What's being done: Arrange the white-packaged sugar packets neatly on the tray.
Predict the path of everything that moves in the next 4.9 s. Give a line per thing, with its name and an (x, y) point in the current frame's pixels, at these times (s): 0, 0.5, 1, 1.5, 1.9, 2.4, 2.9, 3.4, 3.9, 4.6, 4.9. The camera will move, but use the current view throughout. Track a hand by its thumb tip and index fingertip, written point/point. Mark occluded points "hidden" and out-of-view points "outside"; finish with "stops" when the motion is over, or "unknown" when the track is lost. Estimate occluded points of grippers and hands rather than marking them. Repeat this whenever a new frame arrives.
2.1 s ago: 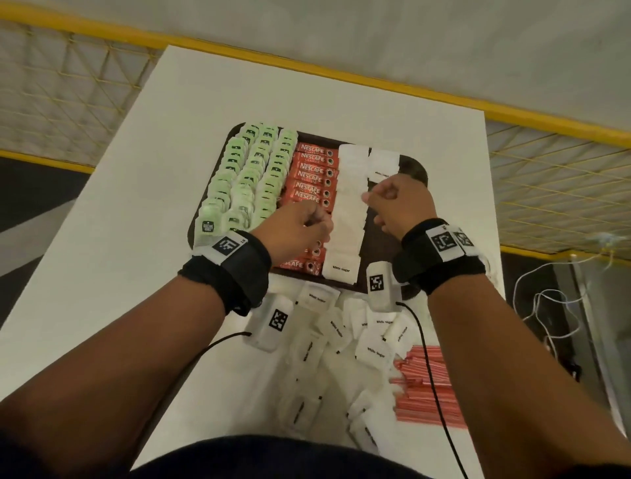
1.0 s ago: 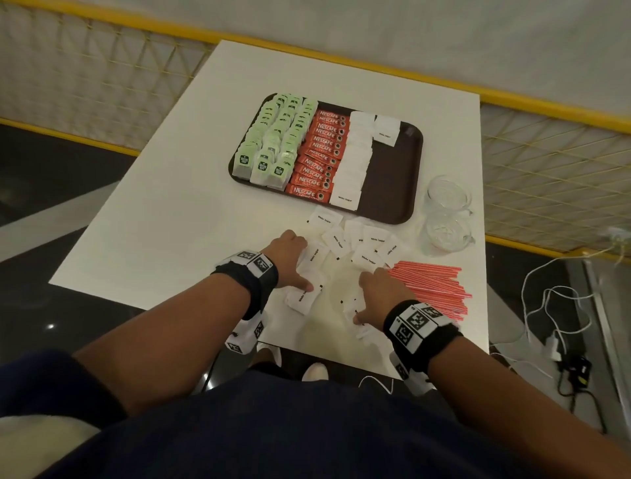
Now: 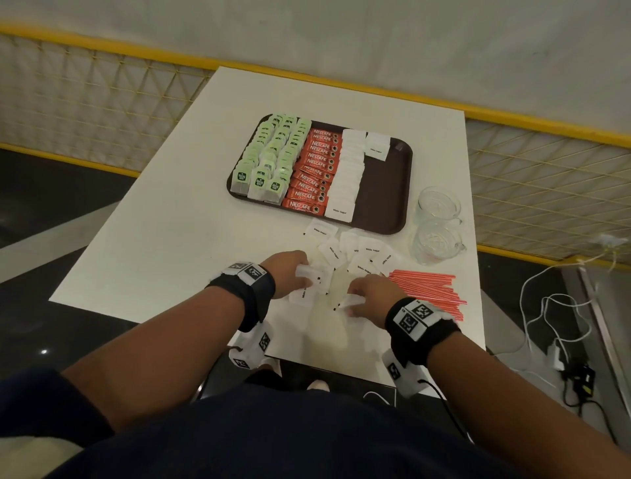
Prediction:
bunch of white sugar packets: (307, 277) (319, 194) (328, 160) (338, 146) (330, 145) (333, 142) (334, 144) (334, 149) (338, 150) (331, 151) (331, 154)
bunch of white sugar packets: (349, 299) (344, 218) hidden hidden hidden hidden hidden hidden hidden hidden hidden
white sugar packet: hidden hidden hidden (360, 148) (379, 157) (375, 147) hidden hidden hidden hidden hidden
white sugar packet: hidden hidden hidden hidden hidden hidden hidden hidden (351, 161) (376, 162) (377, 162)
left hand: (310, 281)/(304, 267) (334, 198)/(326, 190) (333, 166)/(331, 156) (336, 149)/(331, 143) (331, 146)/(325, 140) (336, 143)/(328, 137) (337, 142)/(331, 138) (333, 152)/(329, 145) (345, 154)/(339, 145) (331, 158)/(329, 150) (331, 160)/(328, 153)
right hand: (346, 310)/(350, 294) (338, 220)/(340, 212) (335, 168)/(347, 155) (362, 153)/(365, 152) (384, 154)/(387, 158) (376, 132)/(383, 144) (382, 148)/(386, 153) (381, 157)/(387, 158) (347, 151)/(356, 143) (380, 168)/(384, 165) (382, 166)/(384, 168)

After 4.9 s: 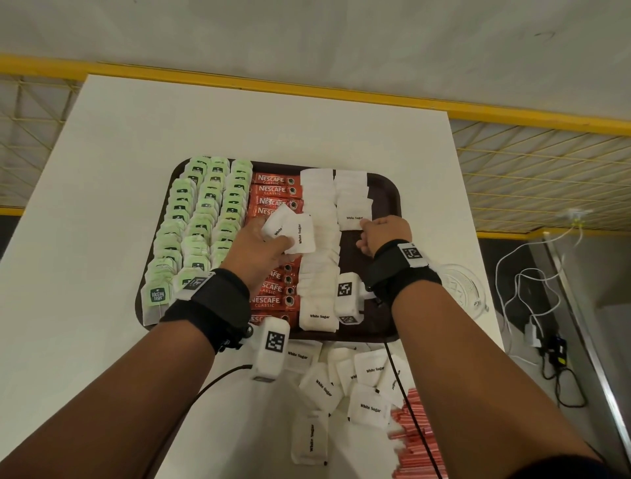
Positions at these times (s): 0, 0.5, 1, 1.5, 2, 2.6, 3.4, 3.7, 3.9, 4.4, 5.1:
bunch of white sugar packets: (291, 228) (300, 225) (290, 223) (309, 225) (356, 224) (357, 231) stops
white sugar packet: (300, 233) (317, 243) (355, 221) hidden hidden hidden hidden hidden hidden hidden hidden
bunch of white sugar packets: (352, 371) (352, 371) (352, 371) (352, 371) (352, 371) (352, 371) (336, 380) (328, 381) (328, 383) (324, 384) (317, 346)
left hand: (293, 240)/(286, 224) (307, 235)/(299, 216) (287, 226)/(292, 219) (311, 234)/(305, 208) (300, 236)/(295, 217) (303, 332)/(306, 325) (318, 399)/(301, 368) (310, 402)/(291, 361) (312, 403)/(290, 372) (290, 394)/(275, 374) (317, 340)/(311, 327)
right hand: (362, 220)/(365, 225) (322, 228)/(328, 227) (362, 220)/(367, 223) (322, 221)/(326, 225) (365, 226)/(367, 230) (343, 309)/(351, 303) (354, 411)/(352, 360) (341, 415)/(350, 354) (338, 420)/(349, 366) (359, 387)/(360, 373) (333, 353)/(334, 338)

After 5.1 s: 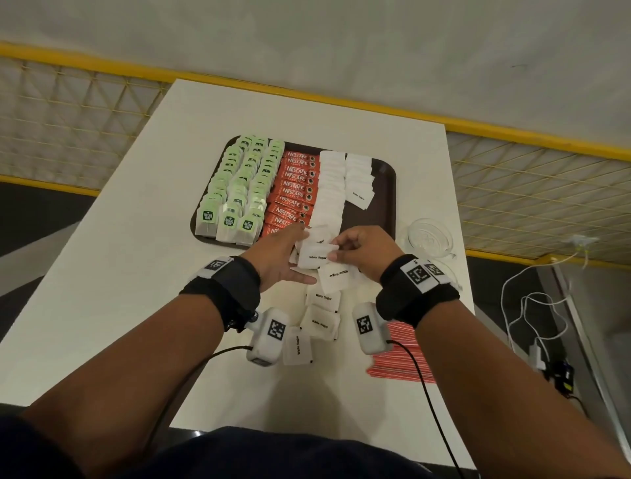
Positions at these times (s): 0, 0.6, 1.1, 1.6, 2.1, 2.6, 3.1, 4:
bunch of white sugar packets: (317, 252) (314, 212) (307, 208) (303, 203) (318, 201) (304, 198) (316, 206) (306, 215)
white sugar packet: hidden (332, 222) (363, 201) (358, 201) hidden hidden hidden hidden
white sugar packet: hidden hidden hidden hidden (327, 203) (360, 209) hidden hidden
left hand: (318, 237)/(315, 240) (319, 218)/(313, 201) (305, 209)/(310, 200) (307, 206)/(302, 195) (317, 191)/(321, 188) (306, 196)/(308, 192) (320, 206)/(317, 201) (309, 221)/(302, 203)
right hand: (328, 256)/(330, 249) (324, 224)/(332, 224) (375, 203)/(370, 195) (365, 194)/(378, 189) (335, 207)/(338, 206) (369, 211)/(372, 212) (342, 202)/(346, 210) (354, 201)/(361, 208)

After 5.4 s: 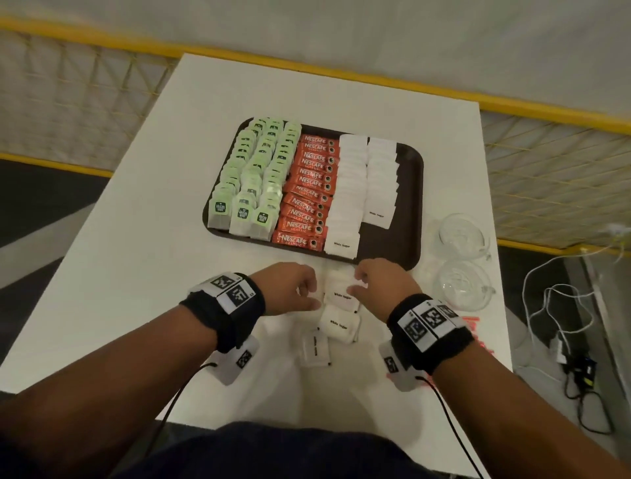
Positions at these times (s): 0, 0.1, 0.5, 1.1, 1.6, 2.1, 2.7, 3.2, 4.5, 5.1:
bunch of white sugar packets: (337, 314) (337, 314) (333, 315) (332, 323) (338, 332) (344, 335) (350, 292) (330, 244) (323, 214) (319, 217)
white sugar packet: hidden hidden hidden hidden hidden hidden hidden hidden (338, 227) (375, 228)
left hand: (321, 304)/(312, 292) (321, 327)/(310, 306) (317, 352)/(306, 323) (313, 346)/(304, 321) (329, 328)/(320, 311) (337, 348)/(341, 311) (336, 294)/(331, 274) (333, 244)/(334, 226) (336, 220)/(328, 202) (327, 222)/(324, 206)
right hand: (347, 285)/(356, 276) (345, 292)/(359, 278) (335, 300)/(352, 274) (340, 304)/(347, 293) (371, 300)/(383, 293) (390, 308)/(400, 300) (366, 306)/(375, 293) (337, 256)/(349, 243) (344, 220)/(348, 221) (385, 227)/(391, 233)

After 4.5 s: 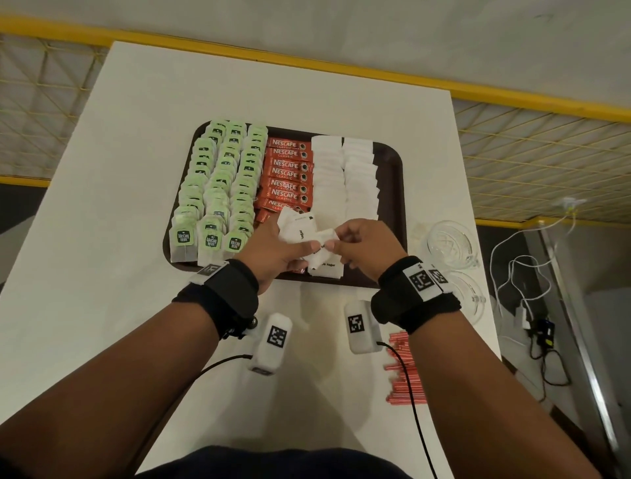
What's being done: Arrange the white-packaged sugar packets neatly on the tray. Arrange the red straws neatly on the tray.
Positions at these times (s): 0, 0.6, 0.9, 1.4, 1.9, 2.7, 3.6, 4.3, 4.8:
bunch of white sugar packets: (304, 235) (300, 238) (309, 240) (306, 241) (317, 249) (318, 249) (344, 252) (362, 268) (362, 267)
white sugar packet: (321, 249) (358, 239) hidden hidden hidden hidden hidden hidden hidden
left hand: (319, 243)/(308, 220) (309, 244)/(303, 225) (325, 255)/(318, 229) (306, 244)/(311, 232) (323, 256)/(320, 236) (322, 252)/(323, 237) (336, 249)/(336, 243) (360, 259)/(358, 249) (424, 347)/(418, 338)
right hand: (328, 241)/(332, 239) (369, 238)/(376, 243) (337, 235)/(343, 230) (373, 249)/(378, 247) (358, 230)/(367, 231) (369, 250)/(381, 248) (376, 261)/(385, 258) (416, 297)/(418, 299) (463, 386)/(464, 368)

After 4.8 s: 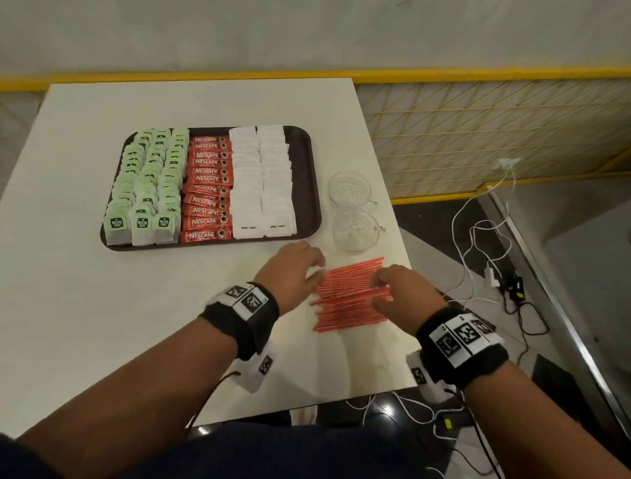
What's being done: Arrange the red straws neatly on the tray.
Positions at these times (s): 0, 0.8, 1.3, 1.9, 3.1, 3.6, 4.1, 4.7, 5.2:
bunch of red straws: (349, 310) (355, 313) (357, 317) (356, 314) (355, 315) (349, 309) (302, 287) (264, 288) (262, 253)
left hand: (326, 270)/(324, 266) (335, 320)/(339, 304) (334, 315)/(342, 303) (339, 308)/(342, 298) (337, 312)/(341, 305) (333, 309)/(339, 306) (288, 286)/(290, 284) (252, 290)/(254, 287) (251, 258)/(249, 242)
right hand: (369, 299)/(370, 286) (367, 323)/(365, 304) (368, 317)/(366, 304) (364, 322)/(365, 304) (361, 318)/(361, 306) (358, 318)/(355, 308) (307, 303)/(306, 287) (269, 302)/(271, 293) (271, 281)/(283, 284)

